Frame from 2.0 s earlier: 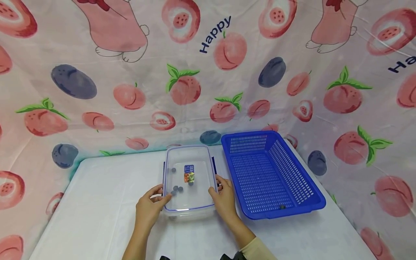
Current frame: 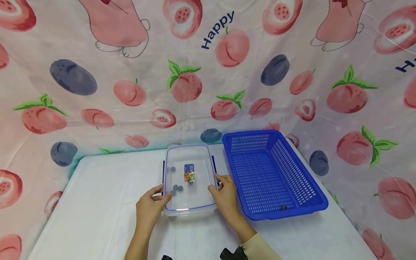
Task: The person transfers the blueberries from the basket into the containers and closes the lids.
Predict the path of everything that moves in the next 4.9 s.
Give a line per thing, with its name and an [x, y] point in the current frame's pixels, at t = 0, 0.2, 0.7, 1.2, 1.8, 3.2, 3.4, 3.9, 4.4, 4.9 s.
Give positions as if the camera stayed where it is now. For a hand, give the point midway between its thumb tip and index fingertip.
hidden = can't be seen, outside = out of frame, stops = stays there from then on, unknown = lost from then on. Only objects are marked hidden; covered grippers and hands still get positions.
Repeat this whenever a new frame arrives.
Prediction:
left hand: [168, 190] [168, 190] [166, 189] [166, 189] [164, 184] [165, 183] [165, 182] [166, 175] [166, 173] unknown
right hand: [215, 180] [215, 180] [213, 182] [213, 181] [213, 181] [217, 179] [215, 177] [213, 169] [213, 168] unknown

